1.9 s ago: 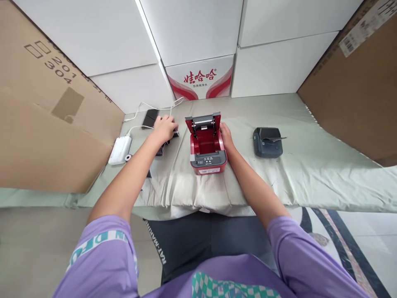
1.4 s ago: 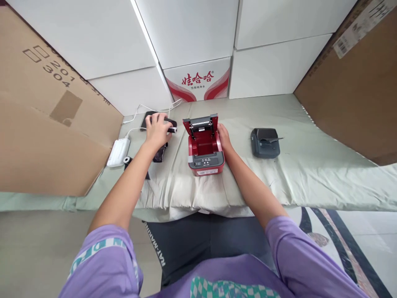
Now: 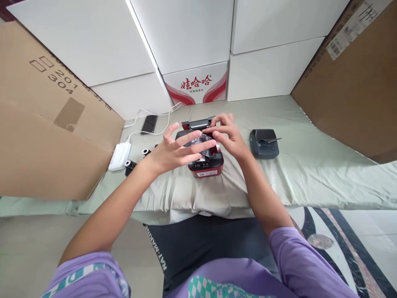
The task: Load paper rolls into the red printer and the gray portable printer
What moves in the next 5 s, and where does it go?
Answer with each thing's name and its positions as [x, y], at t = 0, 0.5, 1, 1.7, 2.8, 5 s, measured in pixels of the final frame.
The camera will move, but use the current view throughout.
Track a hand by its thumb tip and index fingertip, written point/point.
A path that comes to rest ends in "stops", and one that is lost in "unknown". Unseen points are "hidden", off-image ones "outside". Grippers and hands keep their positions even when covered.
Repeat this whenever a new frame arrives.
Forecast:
red printer with black lid: [206, 159] [206, 159] [206, 159] [206, 159] [204, 155] [238, 102]
black paper roll with white core: [197, 142] [201, 148] [206, 145] [203, 148] hidden hidden
left hand: [199, 155]/[204, 148] [195, 152]/[194, 143] [193, 140]/[200, 134] [199, 150]/[204, 146] [191, 144]/[192, 132] [229, 101]/[230, 94]
right hand: [210, 134]/[209, 137] [215, 134]/[209, 137] [209, 144]/[209, 139] [208, 149]/[205, 146] [211, 138]/[211, 133] [240, 112]/[241, 98]

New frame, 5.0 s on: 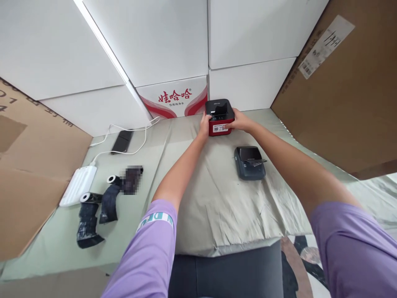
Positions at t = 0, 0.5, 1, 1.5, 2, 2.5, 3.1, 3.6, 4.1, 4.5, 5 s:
gray portable printer: [250, 163] [249, 163] [192, 180] [183, 186] [182, 188] [180, 192] [175, 194] stops
black paper roll with loose tail: [114, 184] [114, 184] [114, 184] [114, 184] [114, 184] [114, 184] [114, 184] [114, 184] [114, 184] [114, 184] [105, 176]
white paper roll with black tail: hidden hidden hidden hidden hidden [188, 171] [187, 172] [187, 169] [113, 186] [120, 185] [122, 190]
left hand: [211, 115]/[211, 108] [239, 173]/[235, 148] [188, 193]/[183, 166] [173, 196]/[179, 175] [169, 192]/[177, 176] stops
right hand: [222, 128]/[222, 113] [259, 146]/[254, 145] [208, 161]/[201, 156] [195, 171]/[197, 160] [197, 175]/[196, 163] [191, 158]/[189, 150] [191, 170]/[188, 165] [189, 172]/[191, 166] [113, 186]/[114, 178] [115, 187]/[119, 178] [111, 181]/[107, 171]

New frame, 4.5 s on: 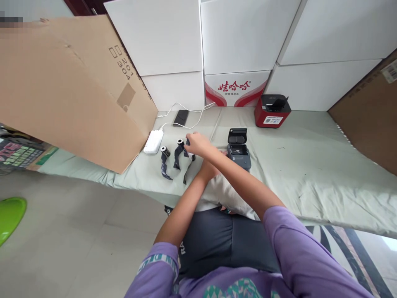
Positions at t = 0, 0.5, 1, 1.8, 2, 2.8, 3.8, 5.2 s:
black paper roll with loose tail: [181, 146] [189, 135] [249, 141] [248, 143] [245, 148] [242, 142] [240, 148] hidden
left hand: [222, 163]/[225, 153] [219, 164]/[226, 159] [219, 163]/[228, 153] [219, 161]/[227, 153] [225, 154]/[230, 147] [235, 148]/[232, 153] [226, 149]/[235, 143] [232, 150]/[232, 139]
right hand: [186, 147]/[186, 142] [192, 139]/[190, 132] [249, 141]/[249, 136] [252, 146]/[248, 139] [246, 149]/[244, 141] [241, 147]/[242, 138] [240, 150]/[236, 144] [247, 153]/[246, 143]

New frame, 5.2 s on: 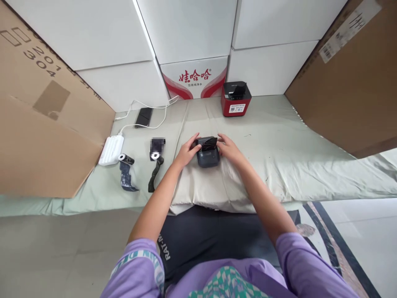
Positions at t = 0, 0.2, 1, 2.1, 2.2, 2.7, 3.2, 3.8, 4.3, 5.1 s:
red printer with black lid: [236, 99] [236, 99] [236, 99] [227, 93] [218, 101] [203, 147] [205, 147] stops
gray portable printer: [208, 152] [206, 151] [251, 133] [258, 136] stops
black paper roll with white core: hidden hidden hidden hidden hidden hidden hidden [204, 147] [204, 140] [134, 154]
right hand: [215, 146]/[215, 135] [202, 160]/[214, 144] [242, 144]/[260, 127] [233, 101]/[232, 98] [226, 111]/[224, 103] [213, 155]/[216, 139] [222, 127]/[216, 128] [218, 118]/[209, 124] stops

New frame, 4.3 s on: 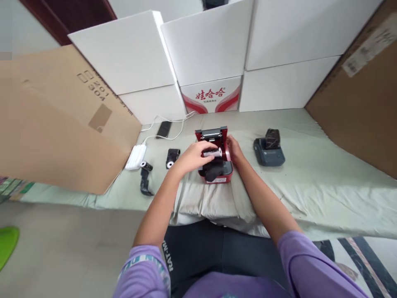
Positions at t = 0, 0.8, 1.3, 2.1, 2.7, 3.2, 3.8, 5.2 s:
red printer with black lid: [216, 162] [216, 162] [216, 162] [216, 162] [216, 162] [214, 161] [214, 162] [242, 113]
black paper roll with white core: [212, 154] [152, 163] stops
white paper roll with black tail: [170, 166] [170, 166] [173, 162] [212, 153] [214, 157] hidden hidden hidden
left hand: [211, 158]/[216, 151] [158, 161]/[154, 153] [178, 166]/[180, 156] [211, 156]/[215, 151] [213, 153]/[215, 155] [203, 154]/[201, 143] [205, 158]/[200, 144] [234, 111]/[230, 105]
right hand: [227, 133]/[220, 138] [227, 132]/[221, 137] [227, 132]/[221, 137] [226, 132]/[220, 137] [225, 134]/[218, 135] [222, 145]/[220, 141] [222, 149]/[216, 139] [243, 123]/[245, 114]

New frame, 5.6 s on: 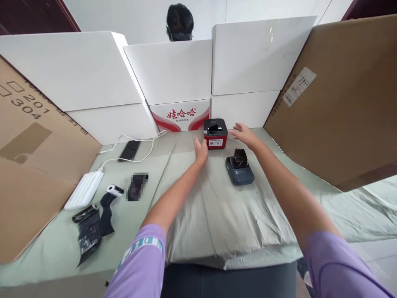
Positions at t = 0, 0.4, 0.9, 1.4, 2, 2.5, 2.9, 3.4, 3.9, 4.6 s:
gray portable printer: [239, 171] [239, 172] [188, 190] stops
black paper roll with loose tail: hidden hidden hidden hidden hidden [185, 175] [186, 175] [186, 178] [187, 177] [213, 180]
left hand: [211, 144]/[200, 138] [239, 189]/[230, 160] [187, 208]/[182, 178] [188, 210]/[178, 182] [188, 208]/[179, 183] stops
right hand: [229, 134]/[231, 129] [248, 160]/[241, 160] [195, 179]/[195, 171] [195, 176]/[196, 169] [195, 183]/[193, 169] [191, 159]/[194, 167] [191, 173]/[191, 173] [187, 179]/[189, 179] [190, 181]/[190, 175] [212, 179]/[216, 171]

